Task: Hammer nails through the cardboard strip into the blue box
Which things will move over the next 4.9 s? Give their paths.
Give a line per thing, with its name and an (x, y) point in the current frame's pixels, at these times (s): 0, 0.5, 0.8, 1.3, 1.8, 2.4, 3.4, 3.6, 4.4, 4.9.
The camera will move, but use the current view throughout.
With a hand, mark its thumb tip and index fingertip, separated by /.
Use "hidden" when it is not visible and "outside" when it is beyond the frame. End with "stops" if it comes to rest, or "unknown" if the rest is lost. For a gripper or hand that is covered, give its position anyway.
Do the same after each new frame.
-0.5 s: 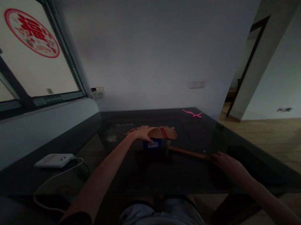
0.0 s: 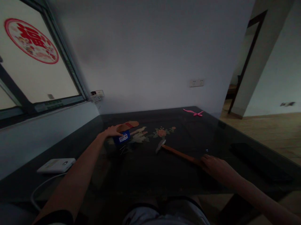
wooden-handled hammer: (179, 154) (156, 147) (143, 138) (141, 138) stops
brown cardboard strip with red stripes: (137, 130) (122, 127) (120, 126) (119, 129) stops
blue box: (137, 140) (123, 137) stops
right hand: (205, 166)/(202, 165) (165, 163)/(160, 152) (144, 155)/(145, 147) unknown

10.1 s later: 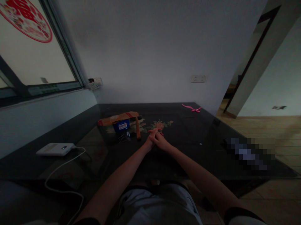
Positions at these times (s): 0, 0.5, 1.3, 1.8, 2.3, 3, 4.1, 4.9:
left hand: (157, 129)/(161, 130) (157, 129)/(161, 129) (157, 129)/(161, 129) (157, 128)/(161, 129) (157, 128)/(161, 129) (158, 128)/(161, 129) (158, 128)/(159, 126) (138, 117)/(137, 112)
right hand: (150, 137)/(147, 132) (150, 137)/(147, 132) (149, 136)/(147, 132) (150, 136)/(147, 132) (150, 136)/(147, 131) (150, 136)/(147, 131) (150, 136)/(147, 129) (147, 144)/(146, 136)

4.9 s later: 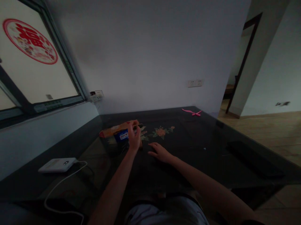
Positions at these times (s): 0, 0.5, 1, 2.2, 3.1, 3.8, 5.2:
wooden-handled hammer: (141, 139) (141, 139) (141, 139) (148, 133) (173, 138) (178, 139) (179, 146)
brown cardboard strip with red stripes: (119, 129) (120, 127) (119, 129) (119, 130) (120, 130) (155, 136) (159, 138)
blue box: (122, 136) (122, 136) (122, 136) (121, 139) (122, 139) (154, 149) (158, 150)
left hand: (138, 126)/(137, 121) (127, 130)/(122, 121) (126, 133)/(121, 124) (126, 136)/(121, 126) (125, 137)/(122, 125) (157, 151)/(158, 132) (133, 154)/(137, 148)
right hand: (149, 153)/(148, 145) (150, 158)/(147, 148) (143, 147)/(142, 142) (153, 141)/(151, 138) (179, 149)/(175, 145) (180, 147)/(178, 147) (182, 150)/(183, 152)

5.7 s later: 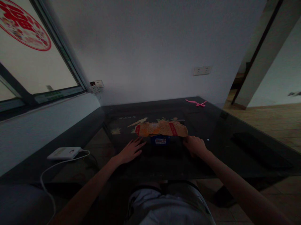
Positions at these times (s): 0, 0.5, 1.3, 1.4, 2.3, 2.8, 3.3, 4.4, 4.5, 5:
small metal nail: hidden hidden (132, 144) (132, 144) (132, 136) (123, 131) (148, 120) (149, 126) stops
left hand: (141, 151)/(146, 143) (137, 145)/(140, 140) (132, 142)/(134, 141) (132, 142)/(134, 141) (130, 140)/(132, 139) (123, 132)/(124, 131) (148, 119)/(148, 118) (149, 125)/(148, 124) stops
right hand: (185, 141)/(186, 142) (184, 138)/(185, 135) (181, 130)/(179, 123) (181, 130)/(179, 123) (188, 133)/(186, 132) (182, 142)/(185, 133) (184, 142)/(185, 135) (185, 142)/(186, 136) (185, 142)/(186, 136) (188, 140)/(188, 132)

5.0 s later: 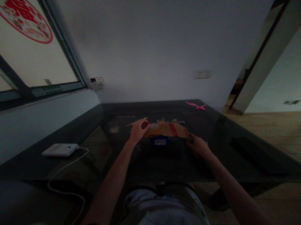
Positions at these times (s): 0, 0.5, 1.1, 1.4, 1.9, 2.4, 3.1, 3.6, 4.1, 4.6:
wooden-handled hammer: (189, 140) (190, 137) (196, 119) (177, 120) (166, 120) (163, 124) stops
right hand: (187, 142)/(187, 134) (190, 144)/(188, 134) (196, 129)/(193, 122) (184, 133)/(180, 125) (181, 140)/(175, 125) (177, 142)/(171, 128) (177, 143)/(172, 128) (177, 143)/(171, 129) stops

